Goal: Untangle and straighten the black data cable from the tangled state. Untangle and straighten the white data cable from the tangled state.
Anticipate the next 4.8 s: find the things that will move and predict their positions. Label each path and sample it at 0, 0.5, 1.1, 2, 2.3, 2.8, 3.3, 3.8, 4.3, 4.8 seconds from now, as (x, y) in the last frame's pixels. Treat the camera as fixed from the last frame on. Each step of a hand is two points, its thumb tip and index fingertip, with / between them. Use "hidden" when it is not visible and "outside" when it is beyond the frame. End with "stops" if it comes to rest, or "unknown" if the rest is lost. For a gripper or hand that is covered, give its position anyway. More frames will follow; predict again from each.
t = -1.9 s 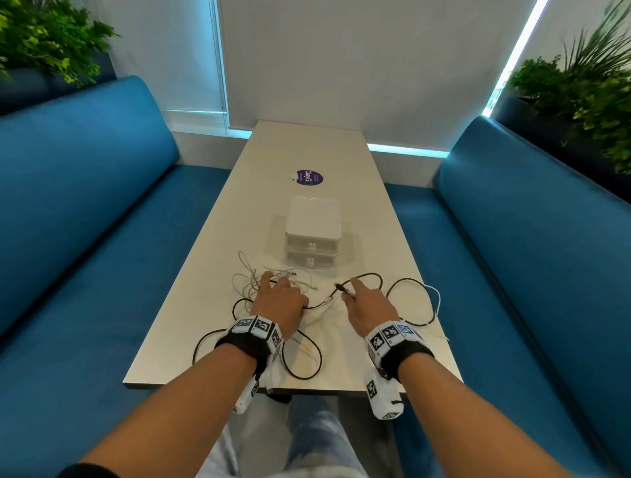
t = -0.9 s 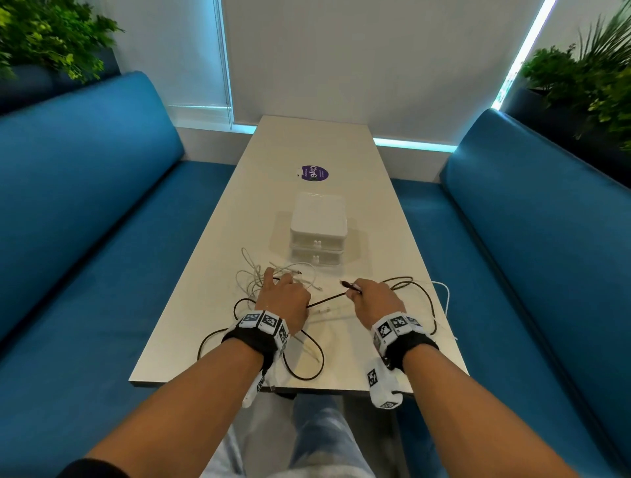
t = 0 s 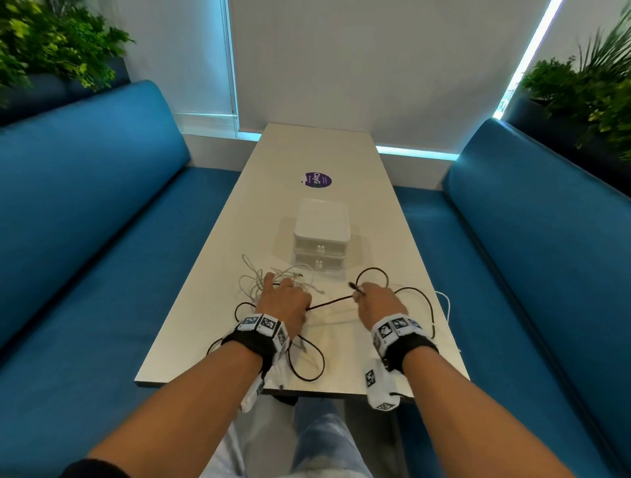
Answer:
black data cable: (375, 284) (364, 290) (371, 298) (400, 292) stops
white data cable: (266, 281) (266, 281) (266, 281) (266, 281) (266, 281) (275, 289) (282, 290) (282, 292) (280, 293) (278, 296)
tangle of black and white cables: (258, 325) (258, 325) (258, 325) (239, 320) stops
left hand: (303, 310)/(305, 306) (308, 310)/(306, 312) (311, 312)/(309, 317) (306, 322)/(306, 303) (299, 309)/(307, 299) (305, 315)/(308, 313) (311, 310)/(315, 307) (329, 310)/(324, 311) (327, 316)/(323, 317) (310, 322)/(317, 326)
right hand: (357, 293)/(359, 301) (334, 297)/(337, 299) (321, 307)/(324, 316) (351, 312)/(354, 301) (353, 309)/(350, 316) (348, 313)/(343, 323) (352, 323)/(351, 327) (343, 304)/(345, 313) (350, 305)/(354, 312) (356, 307)/(359, 313)

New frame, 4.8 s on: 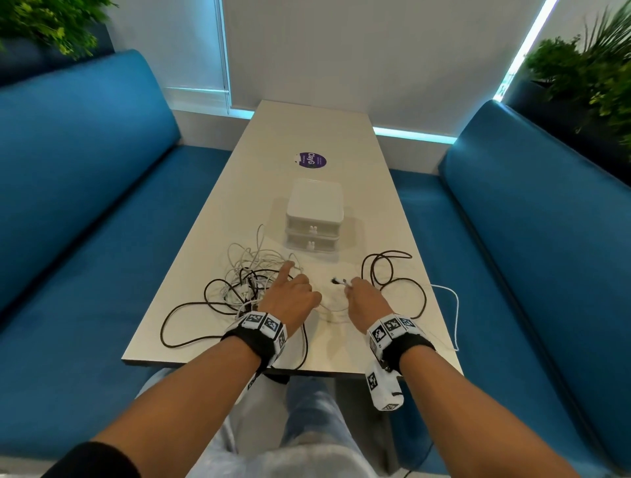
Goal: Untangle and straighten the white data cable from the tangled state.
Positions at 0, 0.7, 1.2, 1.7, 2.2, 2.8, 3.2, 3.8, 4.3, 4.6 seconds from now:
white data cable: (266, 274) (270, 274) (274, 276) (274, 275) (293, 278) (295, 281) (322, 291) (318, 293) (336, 291) (330, 294)
tangle of black and white cables: (231, 297) (233, 296) (226, 294) (225, 295) (226, 292) (226, 293) (227, 288) (227, 290) (238, 282) (239, 283)
left hand: (300, 302)/(308, 307) (314, 305)/(313, 310) (310, 301)/(313, 305) (314, 293)/(307, 295) (302, 295)/(308, 299) (315, 295)/(310, 297) (307, 290)/(309, 293) (309, 293)/(308, 297) (290, 299)/(306, 294) (299, 293)/(311, 292)
right hand: (348, 288)/(350, 294) (322, 288)/(327, 294) (333, 281)/(339, 283) (329, 290)/(336, 298) (359, 280)/(365, 279) (334, 296)/(331, 306) (356, 282)/(358, 289) (329, 294)/(329, 301) (367, 294)/(366, 294) (338, 283)/(335, 281)

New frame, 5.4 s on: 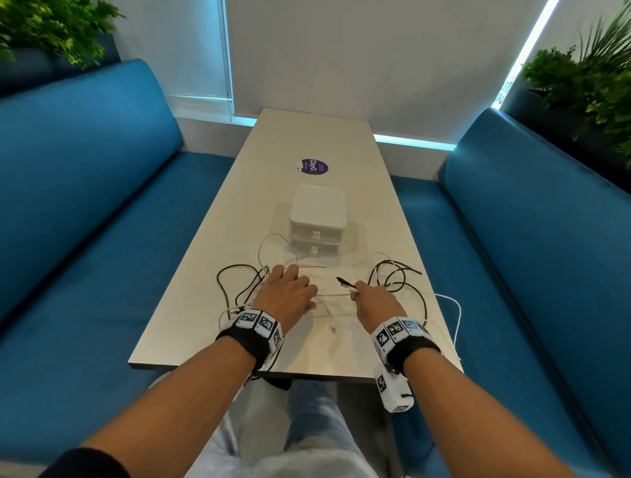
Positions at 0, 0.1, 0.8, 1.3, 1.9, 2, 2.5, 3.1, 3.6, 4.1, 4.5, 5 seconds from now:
white data cable: (336, 295) (337, 296) (346, 300) (332, 299) (347, 296) (350, 295) (344, 290) (362, 301) (357, 284) (350, 286) (351, 284) (348, 292)
tangle of black and white cables: (245, 287) (246, 288) (238, 290) (244, 290) (245, 286) (245, 286) (247, 287) (237, 288) (237, 288) (228, 291) stops
left hand: (311, 299)/(307, 292) (315, 298)/(307, 292) (310, 301)/(297, 301) (315, 300)/(309, 301) (305, 302)/(312, 293) (304, 303)/(315, 291) (324, 305)/(314, 297) (306, 295)/(305, 295) (317, 299)/(310, 298) (311, 298)/(304, 299) (311, 295)/(303, 297) (305, 304)/(301, 291)
right hand: (357, 292)/(357, 296) (357, 295)/(359, 297) (377, 297)/(377, 300) (325, 298)/(321, 299) (364, 296)/(359, 305) (371, 297)/(364, 305) (342, 288)/(339, 289) (381, 288)/(380, 298) (327, 300)/(327, 309) (364, 298)/(365, 300) (356, 303)/(356, 311) (394, 308)/(392, 310)

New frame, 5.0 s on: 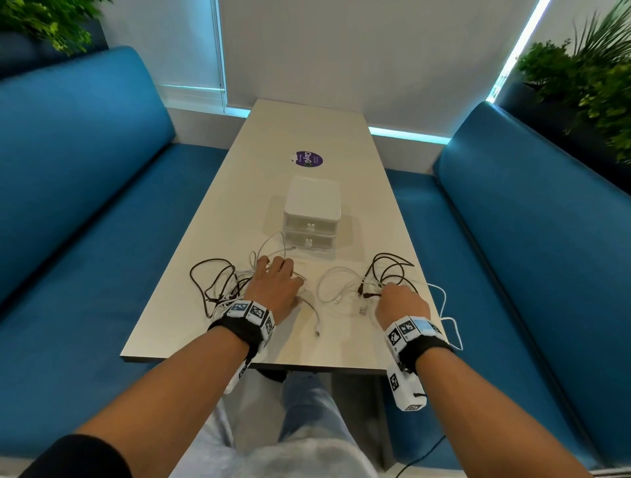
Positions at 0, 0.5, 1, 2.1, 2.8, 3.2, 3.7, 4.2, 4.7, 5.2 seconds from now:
white data cable: (264, 284) (264, 284) (264, 284) (264, 284) (264, 284) (264, 284) (264, 284) (264, 284) (264, 284) (277, 290)
left hand: (299, 297)/(296, 284) (315, 305)/(320, 291) (320, 298)/(322, 288) (326, 294)/(326, 290) (324, 292)/(322, 272) (321, 283)/(327, 275) (333, 282)/(330, 276) (312, 285)/(311, 283) (301, 298)/(299, 299) (308, 318)/(312, 315)
right hand: (388, 300)/(386, 302) (370, 293)/(378, 297) (354, 295)/(362, 292) (338, 302)/(335, 310) (335, 297)/(332, 300) (334, 294)/(335, 302) (330, 292)/(332, 300) (321, 305)/(320, 312) (340, 306)/(335, 283) (345, 307)/(352, 314)

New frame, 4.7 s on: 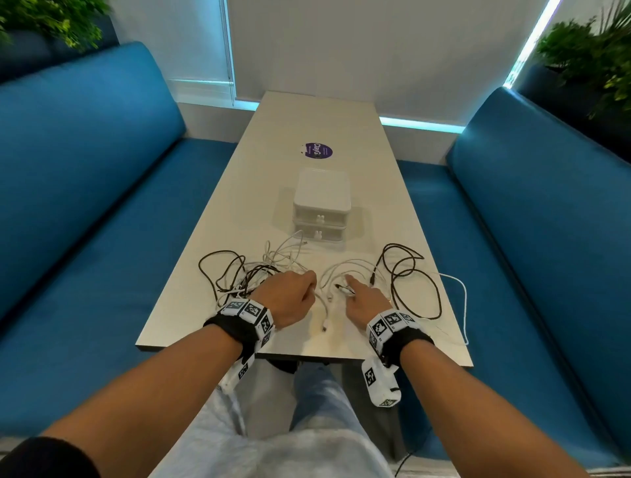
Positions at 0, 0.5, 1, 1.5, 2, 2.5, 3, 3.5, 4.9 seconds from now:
white data cable: (348, 271) (356, 274) (360, 270) (362, 260) (361, 257) (353, 255) (351, 262) (346, 260) (341, 264)
white data cable: (272, 274) (282, 276) (290, 276) (291, 268) (286, 267) (285, 270) (308, 284) (306, 280) (329, 287)
tangle of black and white cables: (237, 275) (237, 275) (237, 275) (237, 275) (237, 275) (237, 275) (227, 273) (227, 275) (222, 277)
left hand: (311, 289)/(309, 290) (318, 309)/(322, 306) (316, 292)/(341, 280) (318, 286)/(330, 289) (327, 283)/(328, 292) (315, 295)/(312, 305) (296, 288)/(305, 291) (305, 289)/(311, 293) (290, 285)/(306, 286)
right hand: (350, 298)/(345, 275) (356, 299)/(363, 305) (353, 311)/(361, 321) (336, 273)/(334, 275) (334, 271)/(332, 279) (316, 271)/(318, 280) (361, 282)/(365, 282) (324, 285)/(325, 293) (362, 286)/(364, 288)

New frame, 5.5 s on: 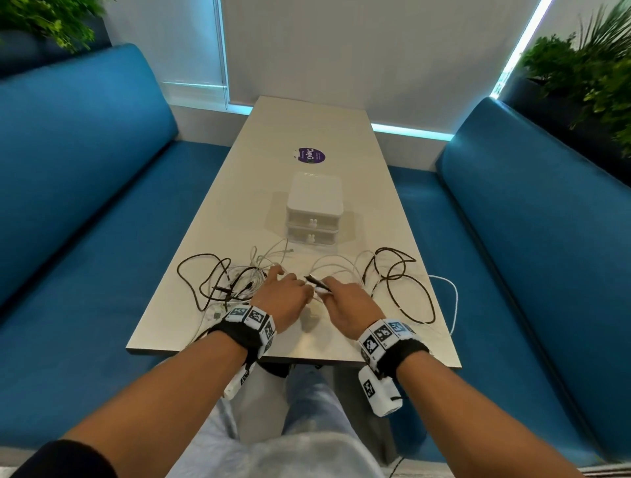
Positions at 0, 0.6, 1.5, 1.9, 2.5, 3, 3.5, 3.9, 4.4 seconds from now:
white data cable: (343, 266) (376, 257) (404, 256) (397, 253) (401, 250) (394, 251) stops
white data cable: (315, 288) (333, 291) (339, 295) (329, 297) (343, 290) (338, 289) (340, 296) (342, 295) (353, 289)
tangle of black and white cables: (219, 281) (219, 281) (231, 281) (235, 281) (238, 281) (242, 283) stops
right hand: (322, 294)/(322, 290) (373, 294)/(373, 297) (368, 291)/(369, 293) (332, 292)/(332, 291) (370, 291)/(371, 298) (323, 293)/(321, 296) (345, 297)/(342, 309) (356, 291)/(359, 299) (321, 292)/(319, 292)

